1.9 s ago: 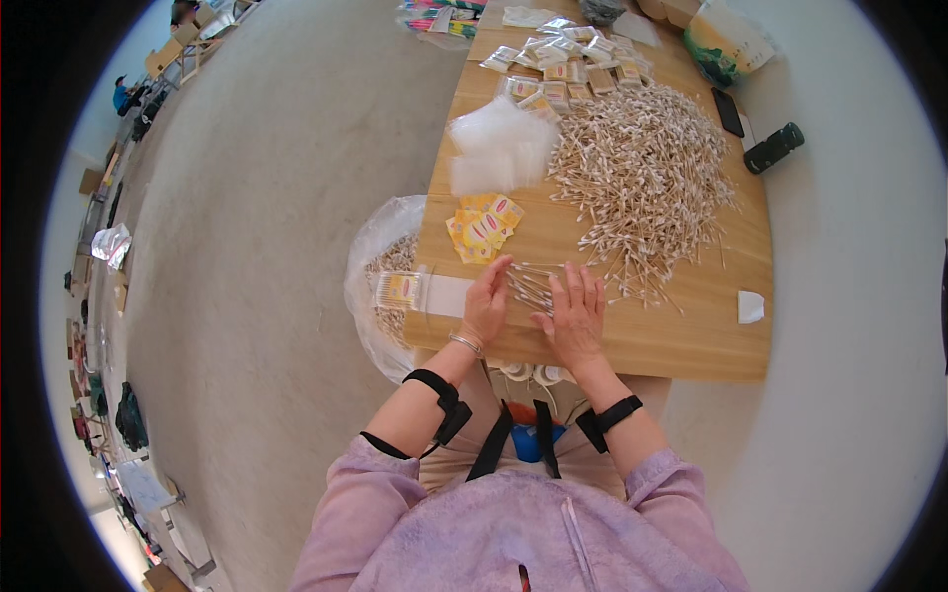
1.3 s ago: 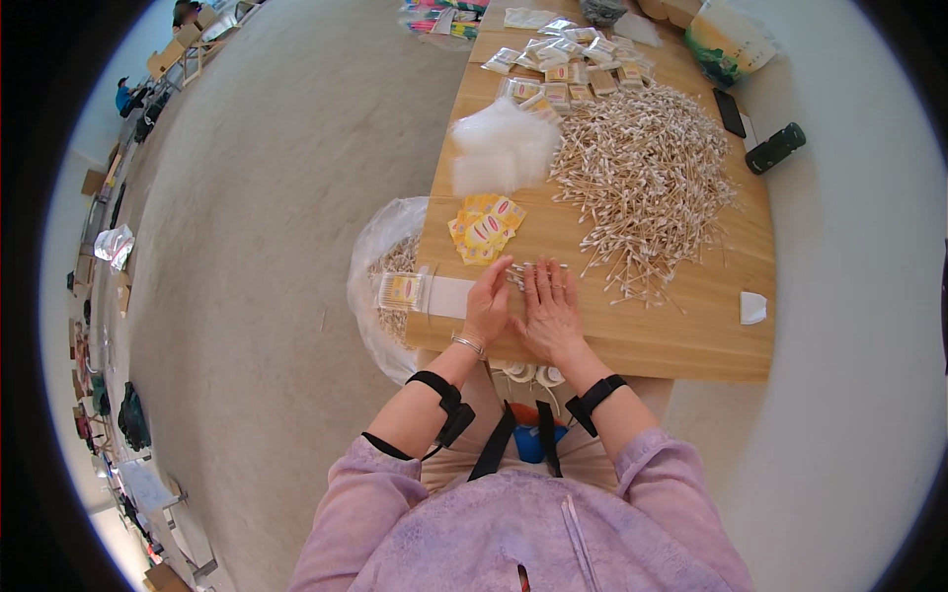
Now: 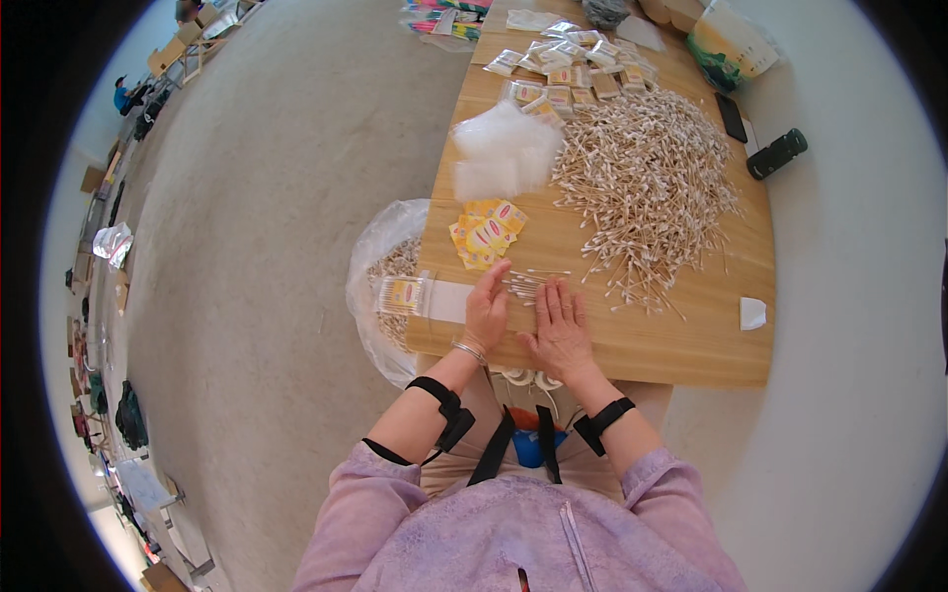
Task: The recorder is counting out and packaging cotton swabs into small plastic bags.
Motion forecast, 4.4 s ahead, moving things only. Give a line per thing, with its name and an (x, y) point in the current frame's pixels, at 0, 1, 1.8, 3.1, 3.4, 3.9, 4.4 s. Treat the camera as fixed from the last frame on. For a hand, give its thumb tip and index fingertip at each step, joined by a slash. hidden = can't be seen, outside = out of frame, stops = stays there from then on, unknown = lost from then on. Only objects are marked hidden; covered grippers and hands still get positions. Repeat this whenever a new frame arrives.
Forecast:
first bunch of cotton swabs: (529, 286) (528, 282) (528, 296) (518, 302) (513, 309) (514, 300) (518, 311)
left hand: (501, 293)/(507, 263) (500, 295)/(505, 264) (518, 288)/(516, 263) (497, 282)/(502, 264) (490, 281)/(500, 263) stops
right hand: (522, 336)/(542, 287) (541, 305)/(546, 284) (537, 292)/(540, 267) (534, 290)/(541, 264) (504, 346)/(527, 293) (506, 336)/(529, 282) (531, 302)/(535, 272)

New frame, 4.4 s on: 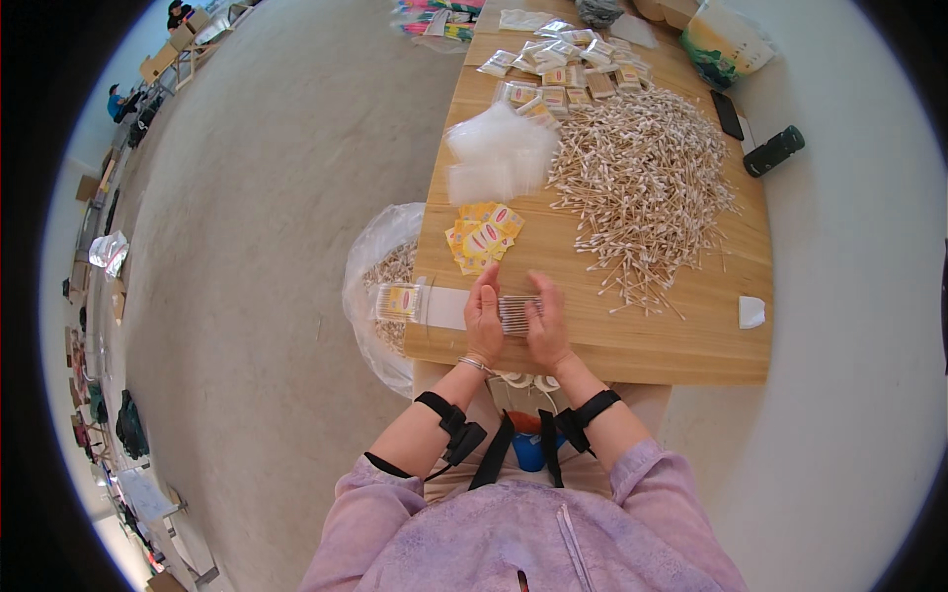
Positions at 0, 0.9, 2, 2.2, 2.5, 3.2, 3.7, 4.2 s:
left hand: (485, 284)/(492, 264) (479, 287)/(489, 266) (474, 278)/(494, 264) (480, 281)/(495, 263) (479, 282)/(495, 265) (484, 280)/(498, 264) (515, 363)/(507, 319) (521, 362)/(506, 314)
right hand: (529, 305)/(533, 275) (510, 335)/(527, 282) (502, 331)/(517, 280) (505, 328)/(519, 278) (537, 298)/(548, 272) (496, 339)/(526, 288) stops

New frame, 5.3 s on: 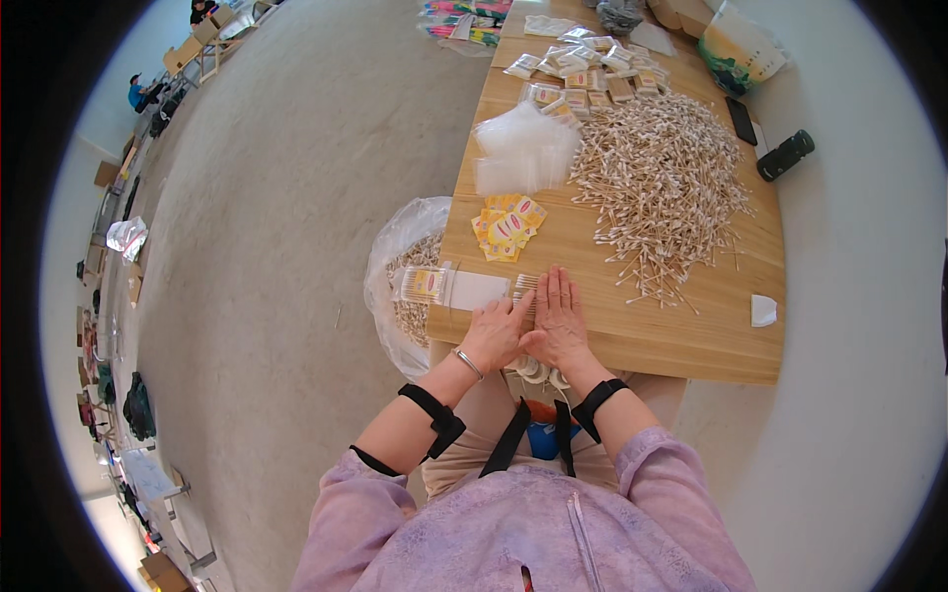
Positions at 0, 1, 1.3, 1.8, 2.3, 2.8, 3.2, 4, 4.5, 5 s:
first bunch of cotton swabs: (527, 293) (530, 298) (531, 299) (531, 306) (499, 298) (483, 294) (480, 293) (474, 294) stops
left hand: (538, 336)/(529, 291) (519, 317)/(526, 279) (525, 313)/(527, 280) (526, 317)/(522, 285) (475, 286)/(480, 267) (460, 273)/(470, 257) stops

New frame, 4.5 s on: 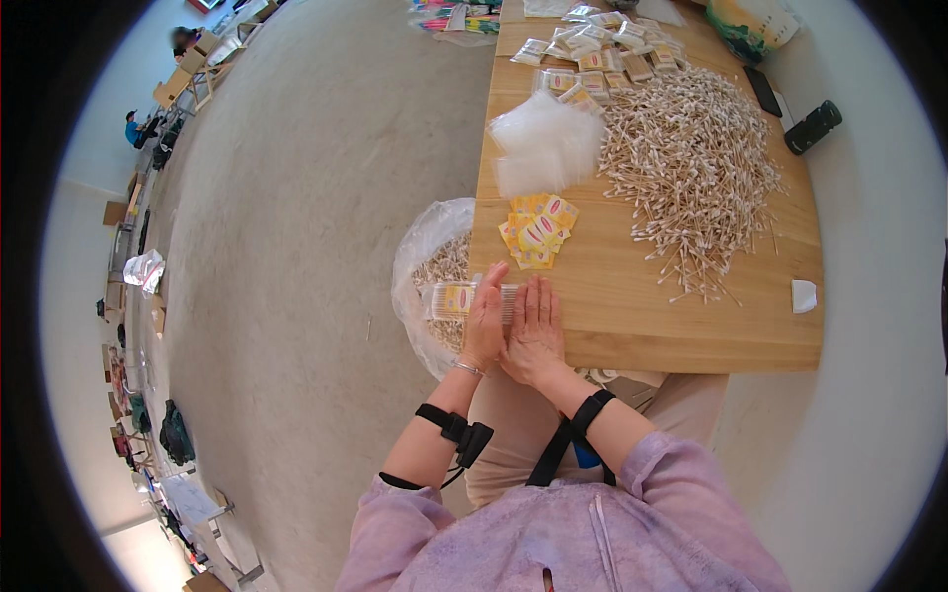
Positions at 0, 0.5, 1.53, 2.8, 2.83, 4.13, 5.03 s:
first bunch of cotton swabs: (510, 305) (505, 304) (498, 302) (490, 301) (488, 300) hidden hidden
second bunch of cotton swabs: hidden hidden hidden hidden hidden (700, 271) (599, 259)
left hand: (491, 286)/(502, 266) (489, 288)/(501, 268) (440, 287)/(430, 264) (430, 281)/(454, 267) (429, 282)/(454, 267) (495, 285)/(486, 259) (591, 301)/(596, 281)
right hand: (498, 337)/(524, 286) (499, 342)/(520, 288) (490, 335)/(516, 284) (492, 297)/(499, 264) (491, 297)/(497, 264) (698, 278)/(716, 264) (614, 262)/(611, 238)

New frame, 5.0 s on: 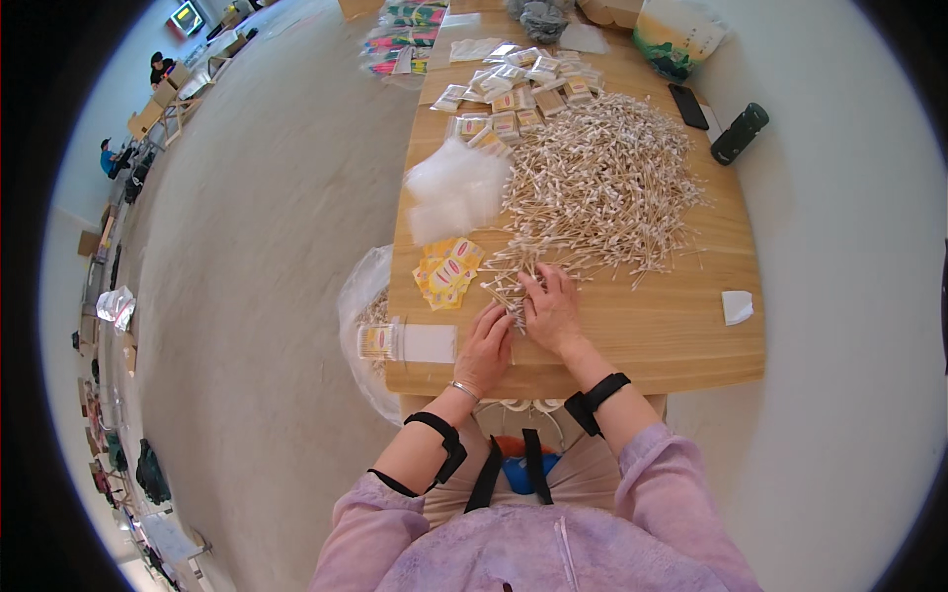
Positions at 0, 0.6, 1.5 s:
right hand: (530, 296)/(527, 273) (543, 326)/(543, 320) (519, 311)/(525, 302)

